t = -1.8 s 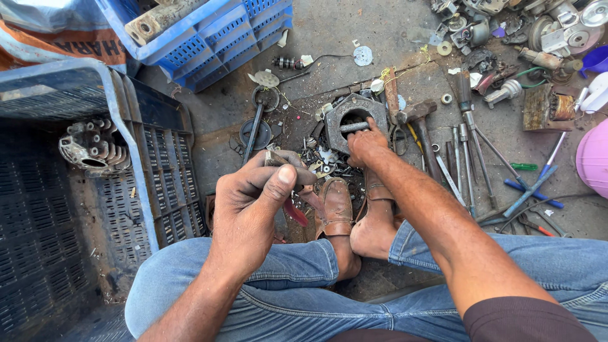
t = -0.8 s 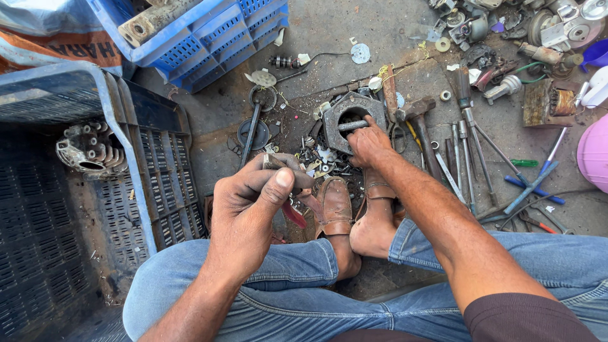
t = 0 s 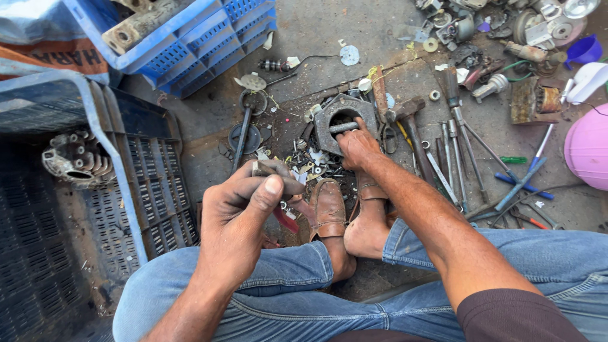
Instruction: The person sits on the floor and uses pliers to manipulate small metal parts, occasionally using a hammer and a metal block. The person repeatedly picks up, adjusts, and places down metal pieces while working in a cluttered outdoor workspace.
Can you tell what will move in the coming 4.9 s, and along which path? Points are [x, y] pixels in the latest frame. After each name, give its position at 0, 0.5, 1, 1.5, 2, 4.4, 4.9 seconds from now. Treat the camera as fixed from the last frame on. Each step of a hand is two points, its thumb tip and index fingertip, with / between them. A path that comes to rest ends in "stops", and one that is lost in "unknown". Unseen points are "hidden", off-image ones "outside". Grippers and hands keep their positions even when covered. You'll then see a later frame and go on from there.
small grey metal piece: [261, 168] [262, 168] [265, 166] [352, 190] [395, 193] hidden hidden
left hand: [279, 182]/[296, 191] [281, 180]/[299, 189] [284, 177]/[301, 188] [344, 197]/[337, 182] [395, 201]/[392, 184] unknown
right hand: [348, 164]/[345, 145] [344, 165]/[343, 146] [348, 149]/[340, 140] [365, 195]/[352, 182] [399, 202]/[399, 186] [543, 334]/[546, 336] outside

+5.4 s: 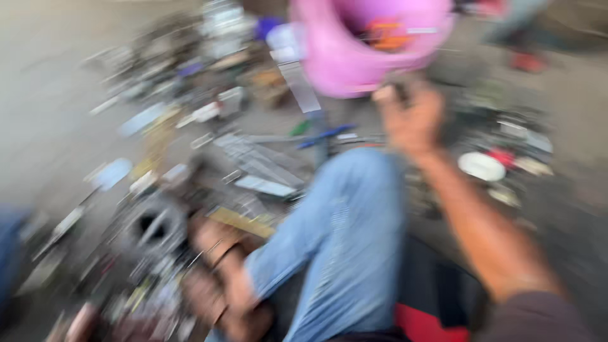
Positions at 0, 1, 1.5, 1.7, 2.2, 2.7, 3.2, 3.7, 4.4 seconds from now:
red-handled pliers: hidden [173, 314] [222, 171] [236, 166] [245, 183] [238, 183] stops
small brass ring fitting: [201, 140] [201, 140] [201, 140] [201, 140] [201, 140] [201, 140] [178, 153] [146, 170] [114, 216]
right hand: [380, 93]/[386, 89] [186, 320]/[192, 314] [231, 176]/[246, 171] [243, 172]/[261, 166] [260, 183]/[269, 169] [239, 163]/[245, 151] [199, 141]/[187, 138] [152, 179]/[134, 166] [117, 231]/[96, 215]

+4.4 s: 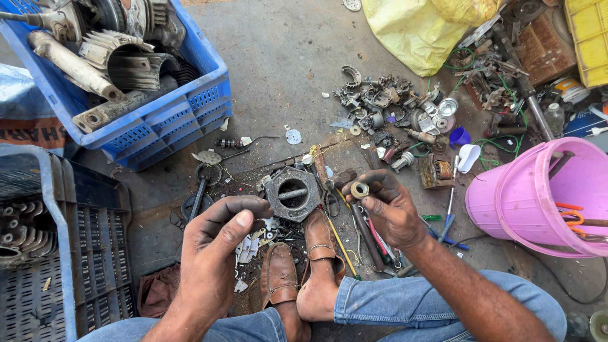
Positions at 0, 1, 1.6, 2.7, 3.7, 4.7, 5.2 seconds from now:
red-handled pliers: [374, 233] [374, 233] [374, 233] [374, 228] [311, 219] stops
small brass ring fitting: [359, 189] [351, 201] [309, 204] [372, 205] [347, 183] stops
left hand: [247, 216]/[262, 206] [257, 216]/[271, 210] [241, 210]/[255, 200] [263, 220]/[272, 213] [316, 265]/[315, 252] [309, 265]/[308, 234] [307, 265]/[302, 250]
right hand: [366, 202]/[362, 181] [354, 217]/[359, 194] [306, 209]/[311, 197] [369, 207]/[376, 192] [342, 193]/[351, 175] [346, 194]/[355, 174] [347, 199]/[355, 179]

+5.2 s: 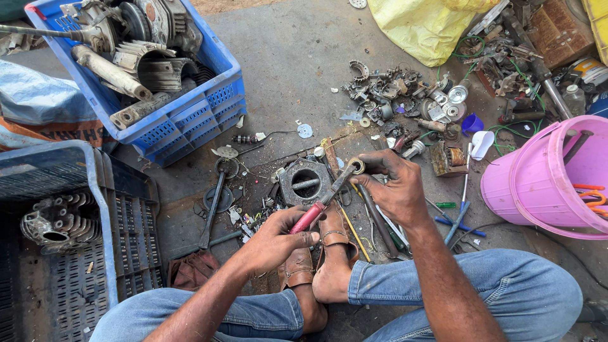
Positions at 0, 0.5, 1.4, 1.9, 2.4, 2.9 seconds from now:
red-handled pliers: [323, 202] [336, 207] [372, 196] [372, 199] [379, 212] [376, 207]
small brass ring fitting: [355, 165] [353, 166] [344, 179] [352, 175] [353, 181] [349, 185]
left hand: [318, 240]/[314, 229] [319, 241]/[318, 215] [312, 244]/[316, 230] [300, 233]/[296, 197] [301, 240]/[301, 195] [297, 234]/[298, 190]
right hand: [353, 177]/[360, 158] [350, 180]/[353, 156] [331, 213]/[316, 199] [350, 193]/[341, 176] [358, 186]/[361, 177] [357, 189]/[359, 183]

